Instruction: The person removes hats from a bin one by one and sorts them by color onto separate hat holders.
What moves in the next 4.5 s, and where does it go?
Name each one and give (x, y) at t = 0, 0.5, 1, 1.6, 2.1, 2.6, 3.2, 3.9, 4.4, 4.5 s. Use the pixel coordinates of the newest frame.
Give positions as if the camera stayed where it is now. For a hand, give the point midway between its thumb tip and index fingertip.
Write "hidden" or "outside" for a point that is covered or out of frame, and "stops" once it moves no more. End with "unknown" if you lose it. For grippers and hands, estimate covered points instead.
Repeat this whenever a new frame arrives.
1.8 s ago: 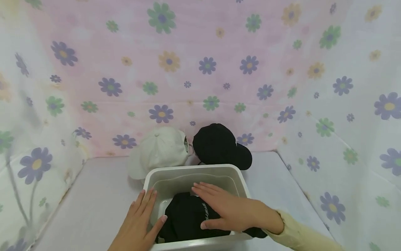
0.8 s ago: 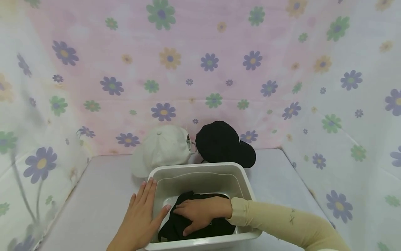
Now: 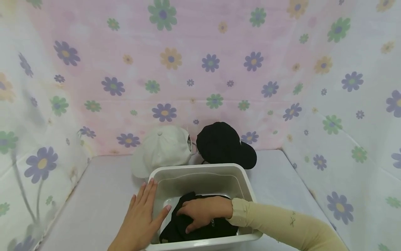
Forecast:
black baseball cap with white lettering: (199, 220) (198, 220) (197, 221) (197, 221) (199, 222) (201, 218) (206, 209) (223, 164) (230, 132) (229, 128)
right hand: (177, 224) (192, 225) (196, 212) (165, 224) (176, 228) (183, 212) (199, 190) (228, 142) (238, 107) (234, 102)

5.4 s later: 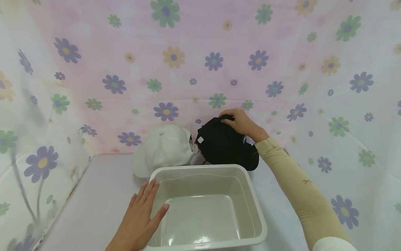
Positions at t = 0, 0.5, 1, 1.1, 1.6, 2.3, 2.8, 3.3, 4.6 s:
right hand: (216, 119) (212, 122) (213, 130) (212, 130) (213, 137) (224, 123) (249, 141) (249, 149) (249, 147)

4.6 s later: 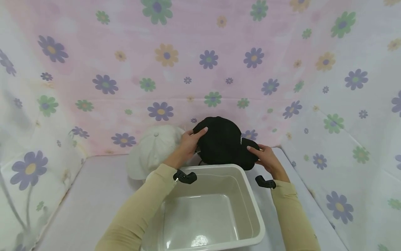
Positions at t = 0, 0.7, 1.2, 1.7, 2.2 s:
left hand: (199, 129) (203, 135) stops

